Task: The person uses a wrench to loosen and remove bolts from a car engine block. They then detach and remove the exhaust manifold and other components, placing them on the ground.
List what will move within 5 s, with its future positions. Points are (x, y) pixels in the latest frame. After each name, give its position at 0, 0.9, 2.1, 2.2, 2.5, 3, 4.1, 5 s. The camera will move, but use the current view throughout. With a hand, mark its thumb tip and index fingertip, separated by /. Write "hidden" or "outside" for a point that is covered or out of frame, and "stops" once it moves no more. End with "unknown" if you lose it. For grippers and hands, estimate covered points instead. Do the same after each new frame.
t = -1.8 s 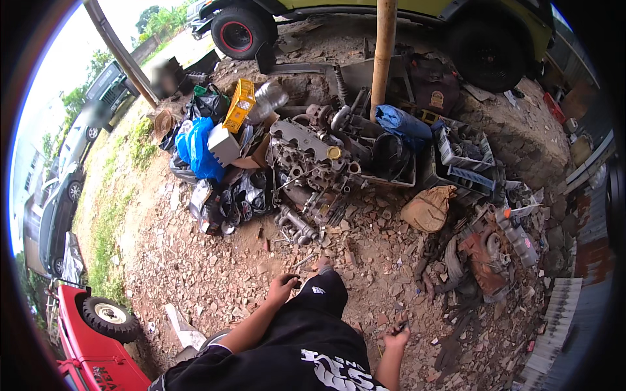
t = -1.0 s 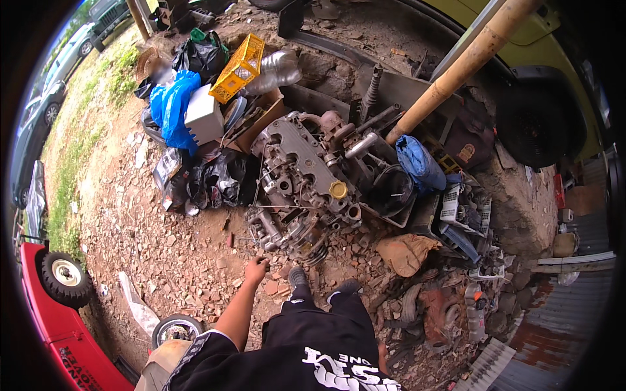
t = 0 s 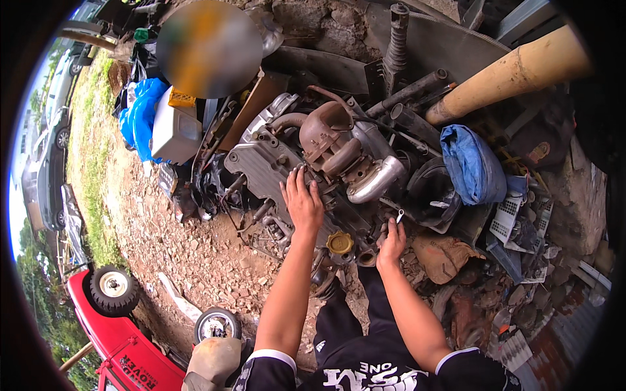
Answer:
small silver combination wrench: (399, 218) (393, 138) (385, 144) (385, 144) (386, 144) (388, 149) (399, 131) (403, 117)
left hand: (311, 184)/(301, 169) (321, 192)/(304, 173) (325, 120)/(319, 113) (324, 120)/(319, 113) (321, 122)/(318, 114) (321, 127)/(319, 116) (314, 215)/(310, 202) (305, 188)/(298, 172)
right hand: (392, 216)/(388, 216) (389, 136)/(392, 141) (385, 142)/(386, 149) (385, 143)/(386, 149) (384, 144)/(386, 151) (385, 148)/(388, 153) (391, 132)/(395, 139) (399, 118)/(404, 124)

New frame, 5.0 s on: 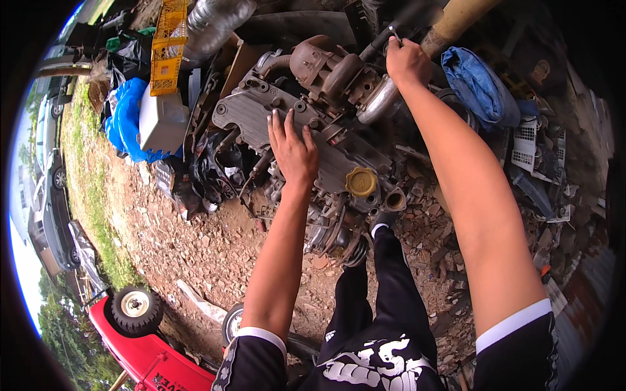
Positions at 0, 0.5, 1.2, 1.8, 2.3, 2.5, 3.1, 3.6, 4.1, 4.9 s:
small silver combination wrench: (396, 37) (432, 56) (373, 161) (422, 190) (406, 249) (402, 256) (393, 248) (415, 203) (389, 198) (401, 196)
left hand: (308, 128)/(296, 113) (316, 138)/(312, 125) (304, 139)/(298, 128) (304, 137)/(300, 127) (312, 126)/(305, 119) (309, 126)/(304, 119) (304, 123)/(296, 115) (303, 126)/(296, 120) (300, 127)/(293, 121) (295, 127)/(287, 121)
right hand: (392, 37)/(399, 46) (425, 52)/(417, 59) (369, 162)/(371, 155) (414, 186)/(411, 180) (409, 246)/(404, 240) (406, 256)/(405, 253) (395, 256)/(392, 243) (414, 211)/(413, 202) (387, 208)/(387, 197) (407, 202)/(401, 195)

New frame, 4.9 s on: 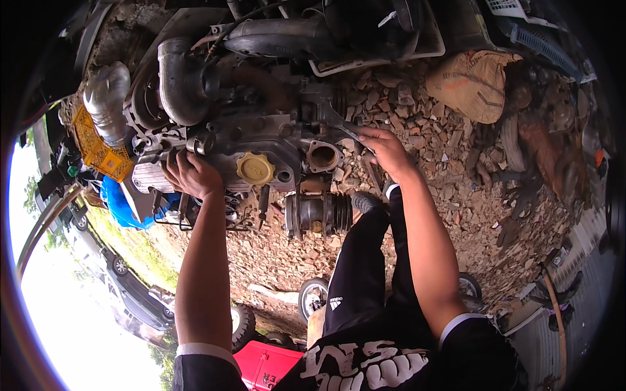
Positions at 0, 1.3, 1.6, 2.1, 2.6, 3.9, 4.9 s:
small silver combination wrench: (350, 134) (325, 162) (347, 170) (346, 151) hidden (424, 213) (347, 124)
left hand: (190, 151)/(185, 148) (165, 148)/(168, 144) (172, 147)/(167, 144) (175, 155)/(171, 148) (183, 160)/(179, 156) (270, 221)/(256, 200) (367, 177)/(353, 166)
right hand: (360, 138)/(350, 131) (320, 174)/(317, 157) (341, 178)/(336, 165) (339, 149)/(337, 140) (328, 133)/(329, 129) (428, 199)/(420, 211) (342, 134)/(333, 128)

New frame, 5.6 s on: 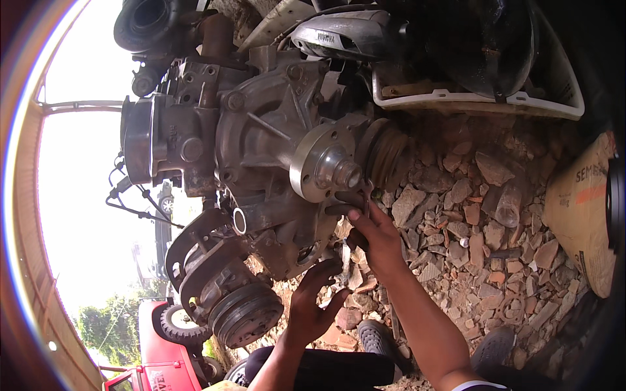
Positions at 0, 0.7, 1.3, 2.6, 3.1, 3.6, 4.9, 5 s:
small silver combination wrench: (367, 200) (416, 137) hidden hidden (405, 128) (383, 115) (419, 106) (418, 107)
AC compressor with pulley and brackets: (225, 283) (225, 283) (225, 283) (225, 283) (225, 283) (225, 283) (213, 265) (213, 265)
left hand: (343, 291)/(339, 267) (334, 260)/(290, 232) (336, 273)/(319, 244) (342, 354)/(338, 318) (299, 374)/(294, 336) (190, 307)/(161, 288) (211, 292)/(201, 276) (210, 292)/(200, 275)
right hand: (352, 205)/(342, 195) (393, 148)/(382, 141) (319, 198)/(313, 173) (378, 195)/(396, 168) (342, 149)/(380, 88) (330, 148)/(351, 99) (356, 134)/(421, 74) (361, 130)/(421, 74)

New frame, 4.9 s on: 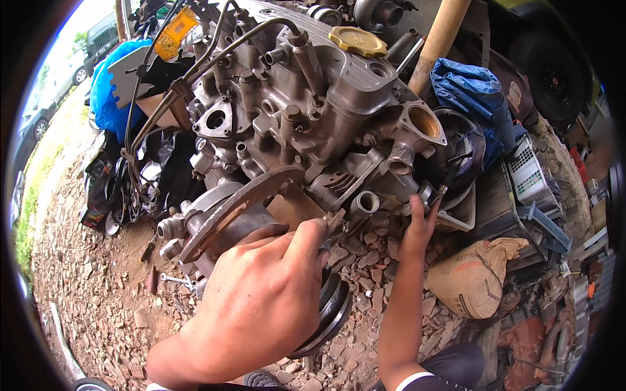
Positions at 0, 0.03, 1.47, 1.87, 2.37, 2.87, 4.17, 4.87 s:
small silver combination wrench: (437, 198) (435, 199) (428, 217) (366, 244) (346, 247) (355, 250) (348, 252) (371, 263)
AC compressor with pulley and brackets: (256, 235) (257, 235) (281, 269) (284, 269) (269, 265) (250, 261) (259, 263) (283, 277)
left hand: (315, 264)/(320, 236) (316, 263)/(322, 234) (275, 246)/(285, 225) (293, 254)/(240, 180) (263, 271)/(225, 205) (198, 237)/(176, 188) (224, 236)/(213, 191) (239, 230)/(243, 192)
right hand: (414, 195)/(432, 186) (417, 195)/(431, 186) (419, 213)/(409, 210) (367, 251)/(365, 228) (342, 254)/(349, 228) (354, 262)/(356, 235) (332, 263)/(338, 232) (364, 281)/(372, 243)

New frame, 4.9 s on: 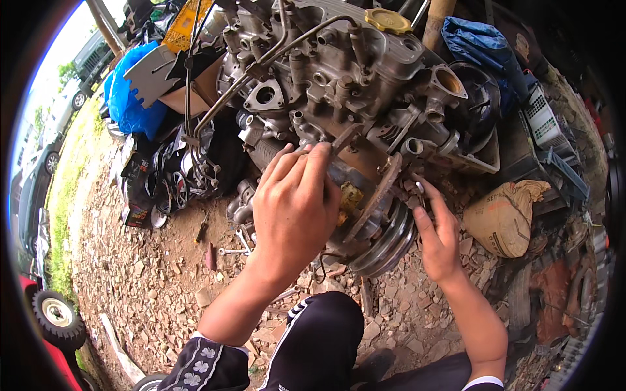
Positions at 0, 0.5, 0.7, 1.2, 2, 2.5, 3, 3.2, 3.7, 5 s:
small silver combination wrench: (422, 193) (394, 269) (354, 257) (337, 274) (346, 298) (344, 297) hidden hidden hidden hidden
AC compressor with pulley and brackets: (360, 210) (354, 207) (342, 205) (354, 203) (353, 213) (355, 212) (347, 193) (348, 194) (344, 189) (337, 189)
left hand: (324, 176)/(327, 145) (314, 159)/(314, 149) (302, 151)/(298, 149) (318, 158)/(315, 142) (339, 193)/(334, 167) (338, 182)/(337, 154) (305, 157)/(303, 137) (301, 155)/(295, 134) (296, 149)/(290, 127) (244, 153)/(269, 147)
right hand: (419, 206)/(419, 177) (396, 269)/(394, 262) (358, 265)/(354, 253) (346, 276)/(335, 270) (340, 303)/(347, 293) (339, 296)/(343, 294) (380, 253)/(411, 205) (353, 258)/(410, 203) (346, 263)/(418, 214) (378, 266)/(393, 240)

